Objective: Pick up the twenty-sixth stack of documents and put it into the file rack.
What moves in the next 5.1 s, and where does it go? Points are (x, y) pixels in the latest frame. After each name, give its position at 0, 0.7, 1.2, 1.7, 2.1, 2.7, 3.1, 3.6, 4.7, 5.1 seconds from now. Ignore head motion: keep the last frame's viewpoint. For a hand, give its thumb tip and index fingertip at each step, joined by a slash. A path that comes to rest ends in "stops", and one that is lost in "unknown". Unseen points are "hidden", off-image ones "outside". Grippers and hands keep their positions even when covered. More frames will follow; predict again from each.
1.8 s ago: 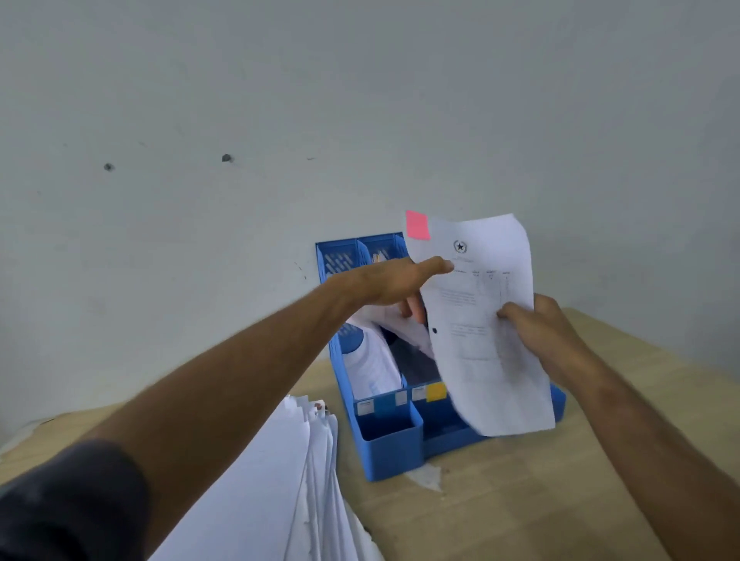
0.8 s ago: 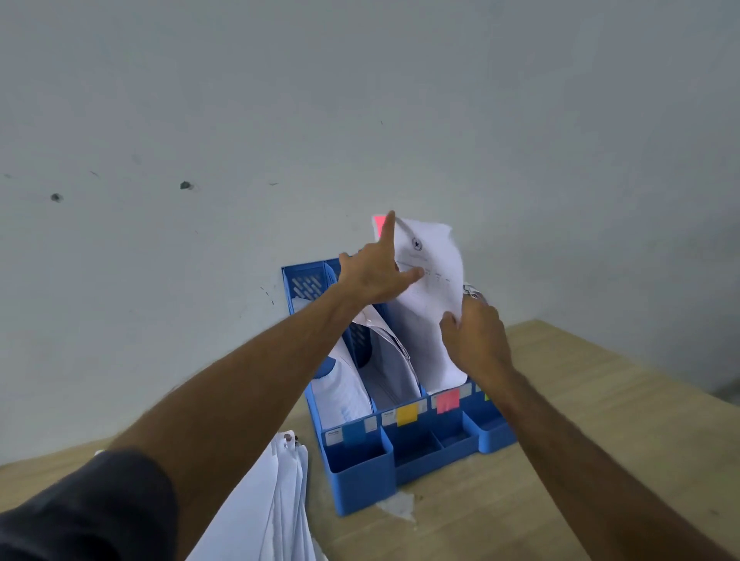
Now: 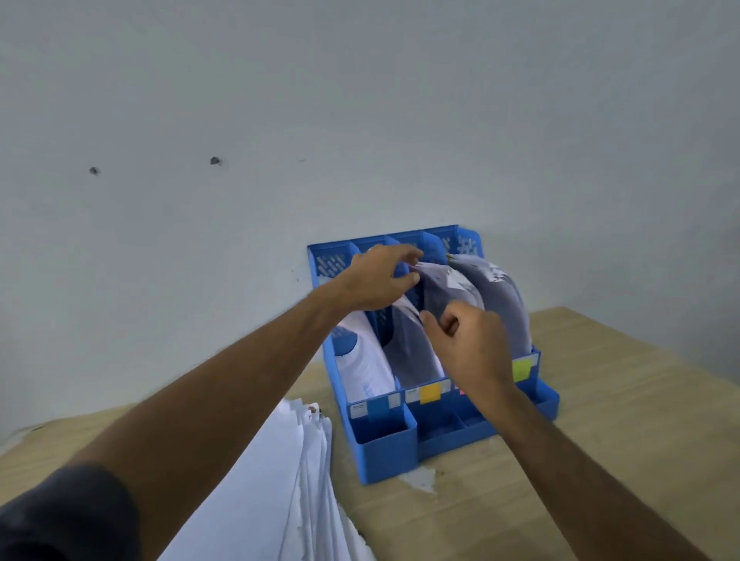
document with pink tab and emblem: (442, 296) (453, 317) stops
mostly blank document with blue tab: (240, 497) (240, 497) outside outside (128, 560) (221, 440) (348, 358) (371, 320) (358, 337) (354, 355)
left hand: (416, 275)/(420, 254) (177, 453)/(175, 423) (192, 474)/(176, 420) (179, 460)/(167, 417) (154, 426)/(148, 424) (187, 317)/(184, 318) (315, 316)/(304, 321) (385, 294)/(361, 262) (332, 287)/(333, 252) (218, 373)/(223, 369)
right hand: (425, 312)/(449, 337) (247, 448)/(267, 417) (256, 448)/(288, 419) (277, 419)/(283, 427) (271, 387)/(272, 393) (302, 395)/(298, 370) (408, 329)/(395, 328) (399, 309)/(405, 302) (369, 341)/(388, 360) (247, 436)/(261, 408)

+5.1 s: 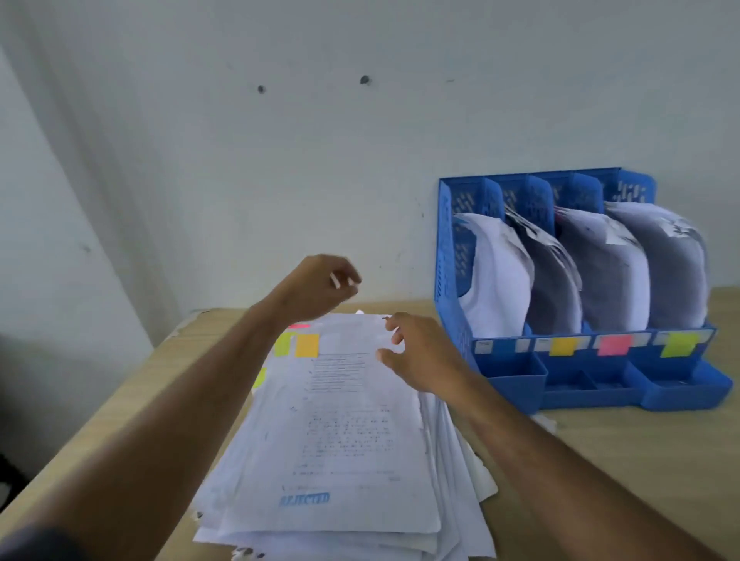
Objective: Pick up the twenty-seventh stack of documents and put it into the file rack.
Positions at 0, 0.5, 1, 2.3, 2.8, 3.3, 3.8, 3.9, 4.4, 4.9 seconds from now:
stamped document with orange tab: (339, 422) (339, 421) (345, 414) (532, 322) (610, 299) (640, 262) (576, 248) (572, 242) (576, 230) (559, 233)
left hand: (352, 289)/(357, 286) (317, 375)/(310, 330) (306, 349)/(304, 341) (460, 227)/(472, 216) (526, 205)/(519, 234) (554, 231)/(516, 248) (564, 185)/(532, 165) (556, 179)/(520, 130) (567, 143)/(552, 145) (557, 145)/(545, 150)
right hand: (374, 347)/(385, 328) (362, 374)/(394, 354) (396, 337)/(408, 351) (544, 292)/(538, 277) (623, 275)/(620, 265) (700, 226)/(692, 232) (605, 218)/(605, 208) (588, 236)/(601, 223) (569, 281)/(575, 287) (553, 290)/(567, 299)

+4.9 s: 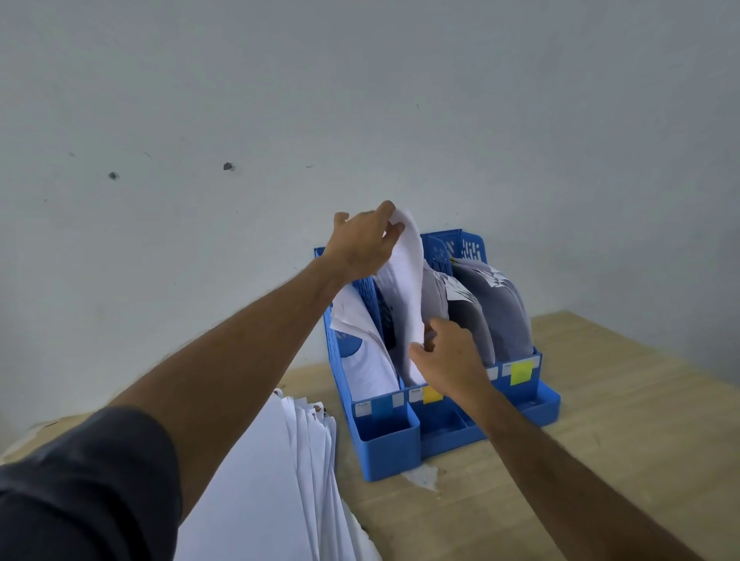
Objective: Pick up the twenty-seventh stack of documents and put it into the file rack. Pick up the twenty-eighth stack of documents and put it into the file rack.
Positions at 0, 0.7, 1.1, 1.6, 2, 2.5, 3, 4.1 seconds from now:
stamped document with orange tab: (405, 295) (417, 310) (413, 321) (409, 340) stops
document with yellow-green tab: (249, 492) (249, 492) (249, 492) (249, 492) (249, 492) (205, 531) (195, 530) (225, 448)
left hand: (396, 220)/(389, 224) (409, 247)/(402, 237) (400, 259)/(402, 250) (364, 283)/(371, 267) (203, 373)/(206, 374) (187, 470)/(145, 425) (165, 445)/(132, 419) (154, 326)/(160, 342)
right hand: (416, 342)/(426, 350) (433, 336)/(441, 343) (436, 338)/(443, 356) (366, 333)/(381, 356) (243, 423)/(256, 407) (247, 454)/(282, 414) (272, 409)/(289, 437) (300, 362)/(300, 354)

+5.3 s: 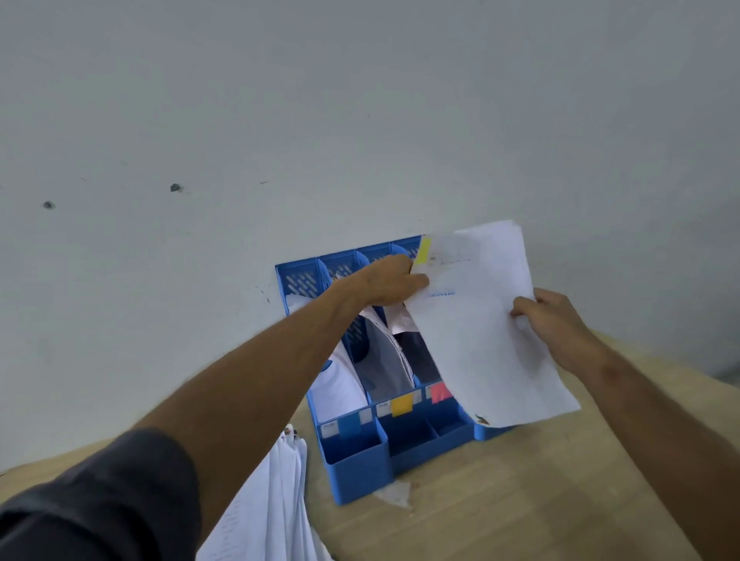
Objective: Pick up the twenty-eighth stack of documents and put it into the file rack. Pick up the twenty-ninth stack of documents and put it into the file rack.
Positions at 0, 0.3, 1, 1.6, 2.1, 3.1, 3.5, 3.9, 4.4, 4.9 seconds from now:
document with yellow-green tab: (486, 324) (491, 316) (456, 273) (454, 298) (462, 312) stops
printed table document with pink tab: (240, 520) (240, 520) (240, 520) (240, 520) (240, 520) (240, 520) outside outside (185, 546) (187, 487)
left hand: (426, 276)/(420, 288) (433, 281)/(402, 293) (457, 273)/(428, 223) (452, 270)/(445, 238) (449, 285)/(449, 257) (216, 383)/(227, 375) (169, 494)/(128, 460) (167, 496)/(115, 456) (132, 470)/(138, 463) (101, 413)/(101, 414)
right hand: (514, 311)/(509, 312) (539, 287)/(541, 294) (486, 300)/(488, 308) (479, 316)/(486, 330) (489, 324)/(498, 341) (238, 427)/(252, 419) (236, 466)/(249, 425) (254, 429)/(256, 431) (255, 410)/(253, 408) (237, 393)/(263, 362)

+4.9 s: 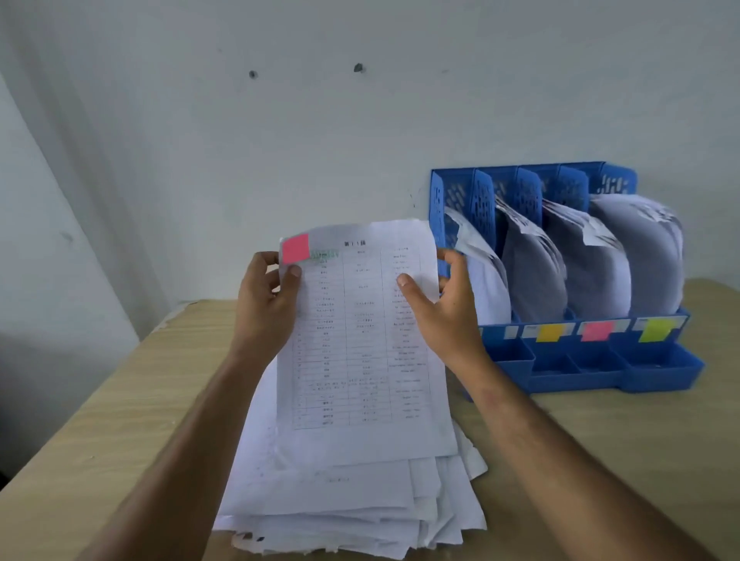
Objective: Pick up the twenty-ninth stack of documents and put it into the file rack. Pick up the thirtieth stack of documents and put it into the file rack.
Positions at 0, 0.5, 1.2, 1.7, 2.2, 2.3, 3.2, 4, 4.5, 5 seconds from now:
printed table document with pink tab: (362, 341) (491, 307) (661, 267) (659, 221) (633, 213) (611, 230) (595, 248) (588, 260) (599, 258) (599, 258)
left hand: (295, 266)/(294, 267) (409, 209)/(407, 205) (620, 230)/(596, 235) (592, 213)/(559, 227) (626, 169)/(560, 192) (623, 163)/(554, 155) (606, 176)/(591, 160) (576, 217)/(573, 192) (407, 248)/(410, 247) (315, 358)/(281, 319)
right hand: (404, 277)/(427, 256) (530, 286)/(524, 261) (717, 240)/(708, 244) outside/(729, 198) (688, 190)/(685, 180) (660, 205)/(657, 205) (618, 263)/(631, 280) (617, 263)/(635, 274) (438, 274)/(457, 287) (356, 350)/(381, 317)

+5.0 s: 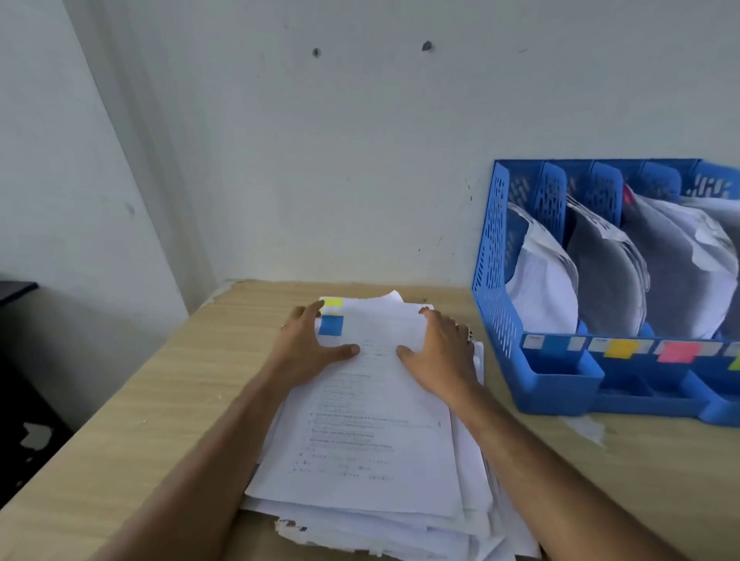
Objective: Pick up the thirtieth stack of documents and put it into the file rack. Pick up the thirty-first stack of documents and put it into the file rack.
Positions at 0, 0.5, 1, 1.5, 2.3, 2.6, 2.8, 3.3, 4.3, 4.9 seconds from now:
printed text document with blue tab: (364, 411) (363, 415) (369, 409) (406, 364) (579, 242) (584, 250) (589, 238) (565, 261) (557, 265) (557, 265)
printed form with orange tab: hidden hidden hidden (477, 404) (477, 404) (477, 404) (477, 404) (477, 404) (477, 404) (383, 405)
left hand: (358, 349)/(325, 306) (354, 354)/(327, 303) (337, 325)/(317, 302) (328, 271)/(325, 281) (597, 241)/(570, 225) (619, 210)/(592, 188) (627, 194)/(600, 174) (569, 212)/(575, 132) (368, 316)/(367, 291) (351, 341)/(328, 313)
right hand: (399, 344)/(426, 313) (429, 333)/(432, 331) (446, 302)/(439, 306) (444, 282)/(444, 294) (651, 201)/(637, 219) (624, 226)/(629, 235) (621, 258)/(623, 265) (581, 269)/(589, 283) (416, 334)/(426, 314) (414, 351)/(433, 327)

